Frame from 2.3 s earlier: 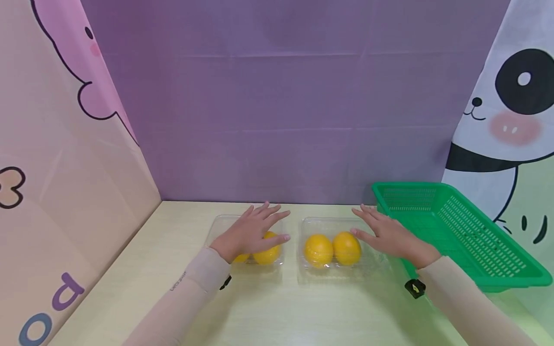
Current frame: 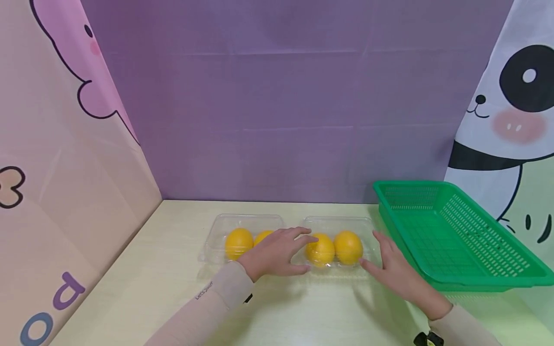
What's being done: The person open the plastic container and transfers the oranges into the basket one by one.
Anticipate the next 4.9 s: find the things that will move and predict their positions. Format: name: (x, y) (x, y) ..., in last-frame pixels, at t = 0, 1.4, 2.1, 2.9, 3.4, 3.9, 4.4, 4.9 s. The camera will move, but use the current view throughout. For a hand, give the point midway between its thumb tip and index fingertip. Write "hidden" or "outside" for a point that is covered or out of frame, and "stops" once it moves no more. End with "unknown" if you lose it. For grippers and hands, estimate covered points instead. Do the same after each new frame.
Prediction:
right hand: (357, 243) (367, 253) (367, 255) (369, 256) stops

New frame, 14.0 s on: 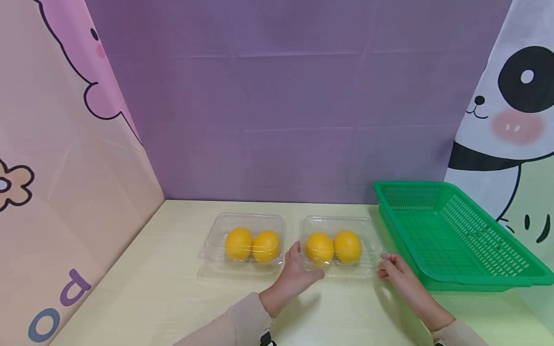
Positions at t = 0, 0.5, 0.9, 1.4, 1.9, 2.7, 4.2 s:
left hand: (302, 253) (305, 244) (307, 244) (306, 248) (304, 247) (306, 244) (306, 226)

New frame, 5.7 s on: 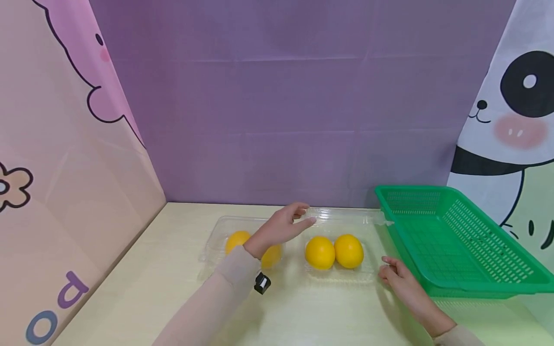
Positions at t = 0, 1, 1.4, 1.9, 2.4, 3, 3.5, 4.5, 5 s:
clear plastic clamshell container: (343, 241) (343, 237) (342, 235) (342, 234) (340, 232) stops
left hand: (304, 212) (302, 199) (302, 197) (300, 196) (300, 194) (298, 198) (300, 202) (300, 208) unknown

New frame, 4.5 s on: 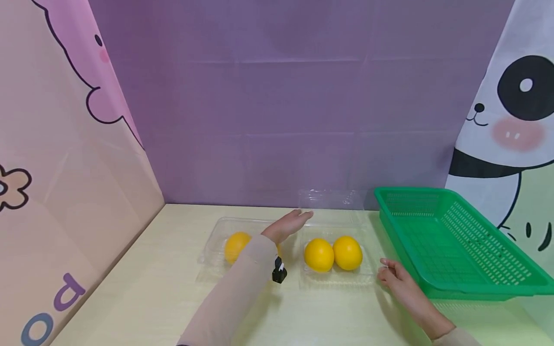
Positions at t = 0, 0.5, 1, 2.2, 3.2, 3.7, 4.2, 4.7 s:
right hand: (370, 262) (370, 262) (370, 263) (370, 263) (368, 256) (363, 247) (354, 241) (343, 241)

